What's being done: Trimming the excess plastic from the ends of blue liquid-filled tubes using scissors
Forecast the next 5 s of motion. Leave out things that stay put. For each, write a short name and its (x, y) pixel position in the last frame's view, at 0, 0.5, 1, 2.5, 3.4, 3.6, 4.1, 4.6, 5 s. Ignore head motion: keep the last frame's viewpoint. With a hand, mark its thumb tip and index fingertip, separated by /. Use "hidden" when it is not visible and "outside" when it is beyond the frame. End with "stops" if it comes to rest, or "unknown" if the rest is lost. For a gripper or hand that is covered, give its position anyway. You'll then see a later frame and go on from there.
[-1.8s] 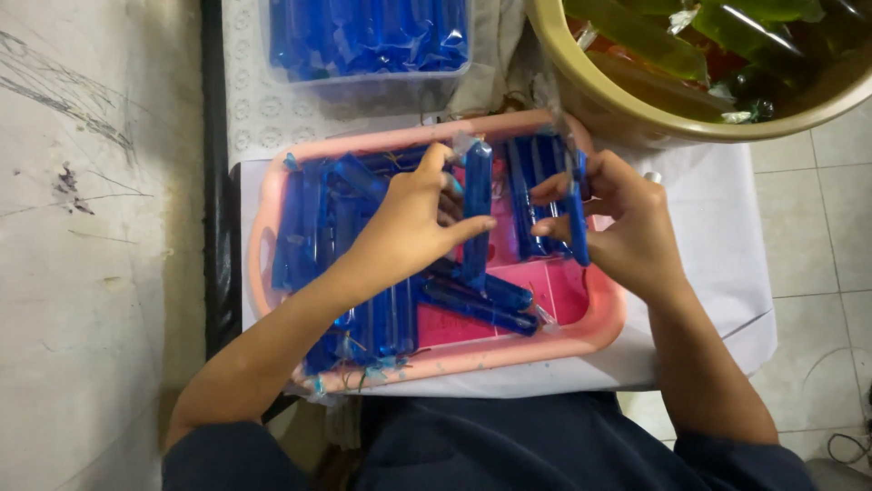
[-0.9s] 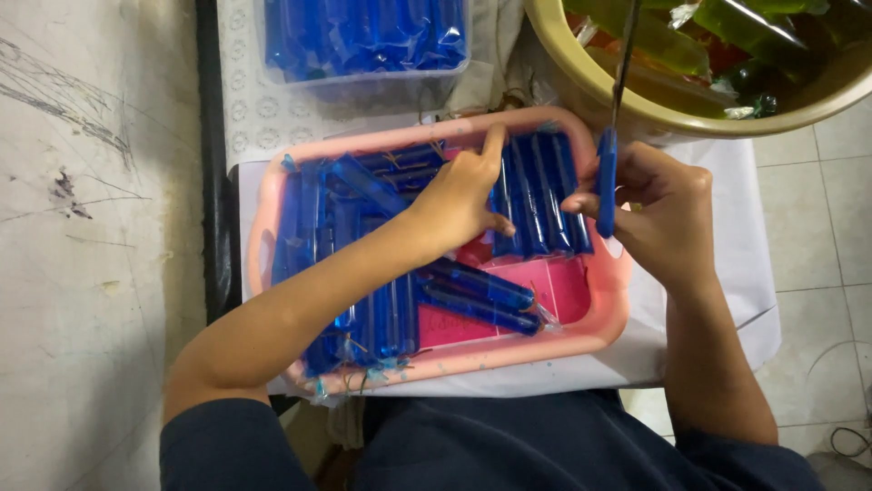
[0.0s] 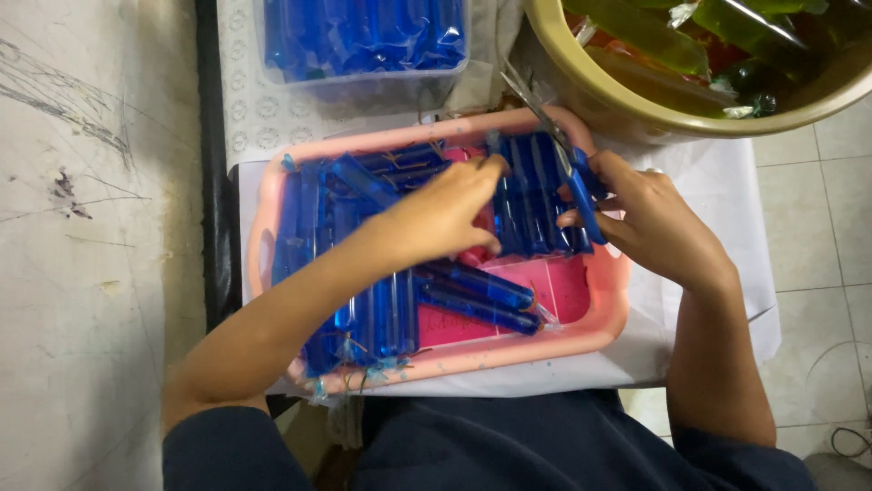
blue-handled scissors: (564, 154) (582, 138) (587, 151) (509, 206) (508, 206) (506, 203) stops
blue liquid-filled tube: (371, 187) (398, 218) (444, 186) (457, 220) (460, 223) (461, 223) (459, 222) (461, 222) (464, 214)
left hand: (490, 258)/(493, 187) (401, 242)/(425, 216) (494, 205)/(469, 139) (503, 210)/(478, 153) (502, 214)/(477, 157) (502, 214)/(477, 154) (501, 212)/(473, 156) (500, 213)/(472, 154) (492, 197)/(453, 165)
right hand: (575, 212)/(585, 193) (560, 208)/(578, 186) (563, 238)/(554, 191) (511, 293)/(505, 241) (508, 291)/(513, 247) (508, 291)/(516, 249) (503, 289)/(518, 250) (504, 287)/(519, 250) (509, 290)/(514, 242)

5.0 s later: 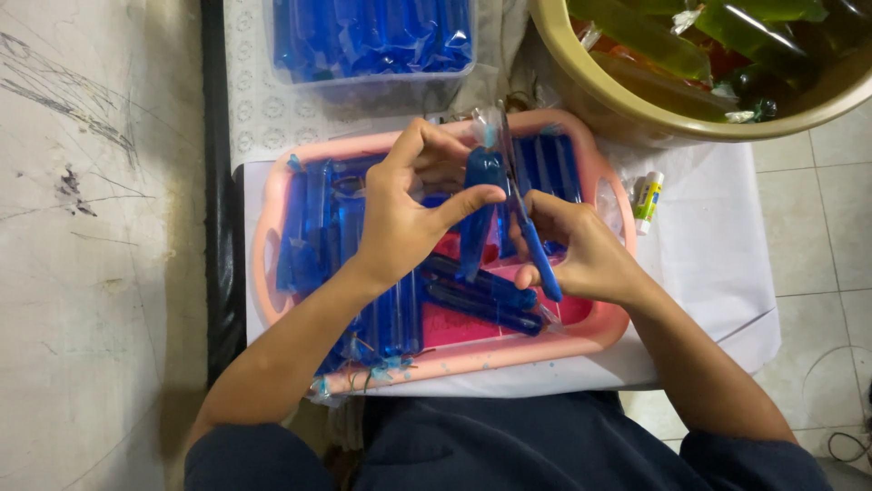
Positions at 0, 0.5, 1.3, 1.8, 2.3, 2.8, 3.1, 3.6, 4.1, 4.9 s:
blue-handled scissors: (516, 199) (526, 206) (527, 203) (525, 203) (523, 200) (522, 196) (523, 196) (524, 200) (544, 198) (559, 156)
blue liquid-filled tube: (478, 210) (471, 198) (474, 207) (474, 208) (470, 208) (471, 207) (473, 206) (475, 208) (491, 195) (566, 184)
left hand: (502, 195)/(463, 164) (468, 160)/(474, 135) (485, 166)/(486, 145) (488, 168)/(485, 150) (485, 167)/(485, 148) (483, 167)/(486, 147) (482, 167)/(486, 147) (484, 169)/(486, 146) (477, 169)/(472, 154) (453, 230)/(450, 190)
right hand: (517, 288)/(521, 241) (536, 278)/(514, 247) (537, 277)/(525, 250) (528, 278)/(526, 247) (529, 279)/(529, 250) (526, 281)/(535, 251) (523, 280)/(536, 250) (525, 284)/(532, 248) (496, 265)/(510, 210) (563, 218)/(593, 195)

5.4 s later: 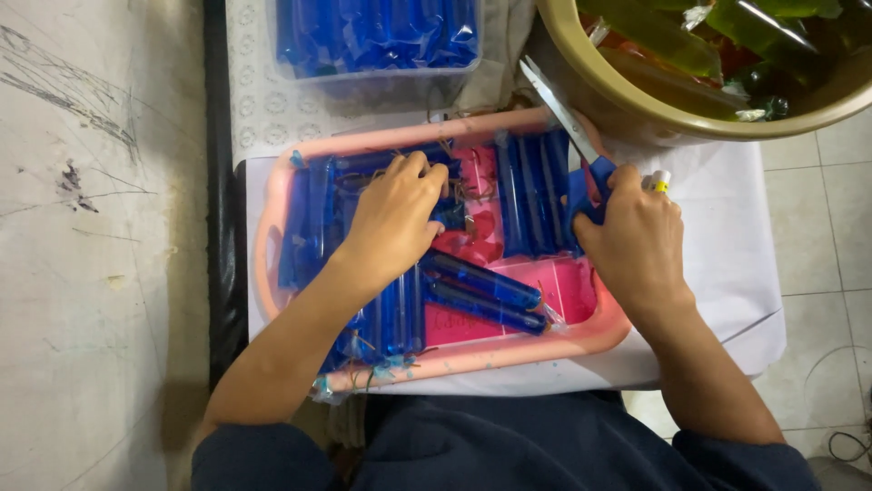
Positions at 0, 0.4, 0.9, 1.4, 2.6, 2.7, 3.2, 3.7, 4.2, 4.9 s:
blue-handled scissors: (582, 150) (581, 156) (584, 151) (587, 137) (655, 129) (649, 130) (615, 154) (541, 192) (525, 217) (521, 208)
blue liquid-filled tube: (411, 210) (411, 210) (411, 214) (434, 184) (506, 190) (500, 194) (470, 204) (451, 198) (451, 202) (457, 205)
left hand: (435, 230)/(434, 202) (429, 235)/(429, 205) (427, 229)/(434, 200) (466, 192)/(443, 165) (478, 225)/(497, 165) (479, 229)/(501, 173) (502, 224)/(497, 195) (460, 173)/(473, 139) (462, 166)/(470, 146) (475, 174)/(478, 154)
right hand: (585, 220)/(615, 193) (591, 220)/(615, 198) (585, 212)/(616, 178) (544, 207)/(595, 182) (566, 170)/(600, 159) (559, 179)/(592, 166) (542, 225)/(562, 188) (541, 264)/(514, 230) (535, 282)/(509, 262) (526, 280)/(517, 257)

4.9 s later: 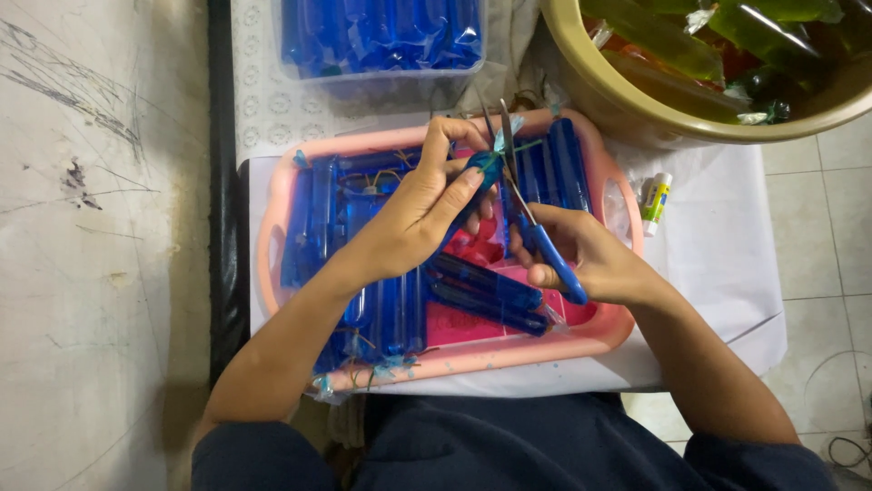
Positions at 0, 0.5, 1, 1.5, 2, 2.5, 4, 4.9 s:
blue liquid-filled tube: (461, 205) (459, 205) (458, 206) (460, 207) (451, 202) (450, 213) (455, 232) (457, 232)
left hand: (478, 174)/(481, 154) (477, 174)/(481, 154) (475, 171)/(481, 155) (479, 176)/(487, 152) (494, 186)/(471, 158) (500, 197)/(455, 166) (508, 222)/(463, 184) (507, 222)/(466, 183)

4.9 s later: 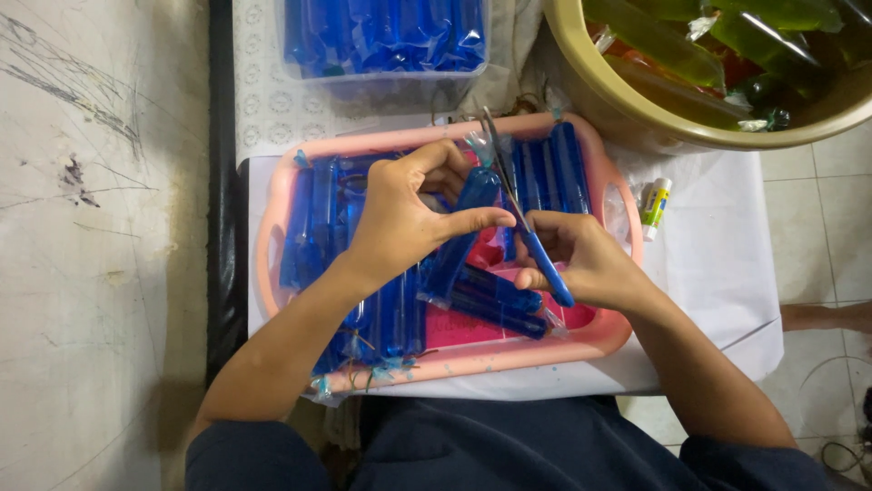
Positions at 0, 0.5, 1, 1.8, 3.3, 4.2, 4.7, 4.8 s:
blue-handled scissors: (518, 213) (561, 183) (583, 162) (525, 185) (593, 144) (641, 144) (651, 143) (653, 142)
blue liquid-filled tube: (459, 235) (472, 209) (519, 192) (541, 181) (544, 189) stops
blue liquid-filled tube: (490, 286) (490, 286) (490, 286) (490, 286) (492, 288) (516, 246) (499, 195) (503, 203)
left hand: (510, 225)/(469, 186) (489, 168)/(458, 167) (510, 242)/(505, 166) (510, 291)/(516, 230) (467, 311)/(480, 264) (494, 260)/(506, 215) (496, 211)/(500, 166) (496, 224)/(504, 181)
right hand: (517, 286)/(530, 264) (509, 265)/(530, 235) (516, 237)/(546, 213) (542, 242)/(551, 206) (538, 205)/(576, 184) (573, 193)/(586, 174) (550, 200)/(583, 173) (551, 198)/(584, 172)

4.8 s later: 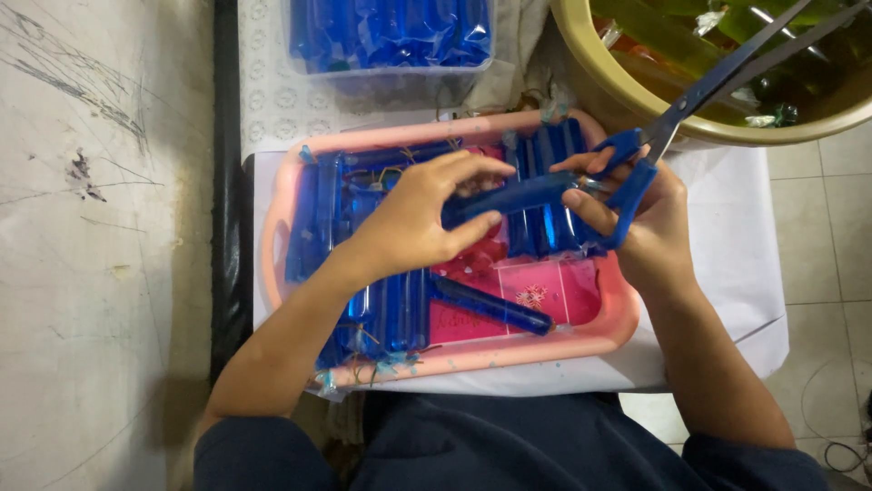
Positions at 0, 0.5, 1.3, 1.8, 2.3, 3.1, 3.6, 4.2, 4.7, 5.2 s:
blue-handled scissors: (659, 136) (633, 151) (548, 200) (530, 213) (532, 214) (532, 208) (530, 204) (537, 210) (536, 207) (534, 204)
blue liquid-filled tube: (508, 198) (500, 216) (467, 203) (465, 210) (470, 216) (472, 223) stops
left hand: (500, 219)/(509, 176) (515, 239)/(517, 183) (504, 211)/(455, 154) (510, 207)/(461, 164) (517, 226)/(475, 171) (521, 231)/(476, 184) (521, 232)/(470, 184) (519, 234)/(473, 184) (520, 232)/(472, 184) (519, 231)/(473, 177)
right hand: (556, 193)/(589, 167) (555, 214)/(578, 168) (513, 276)/(523, 220) (512, 286)/(513, 238) (523, 289)/(505, 237) (521, 282)/(515, 243) (522, 283)/(522, 246) (529, 289)/(526, 250) (531, 292)/(536, 256) (528, 291)/(542, 257)

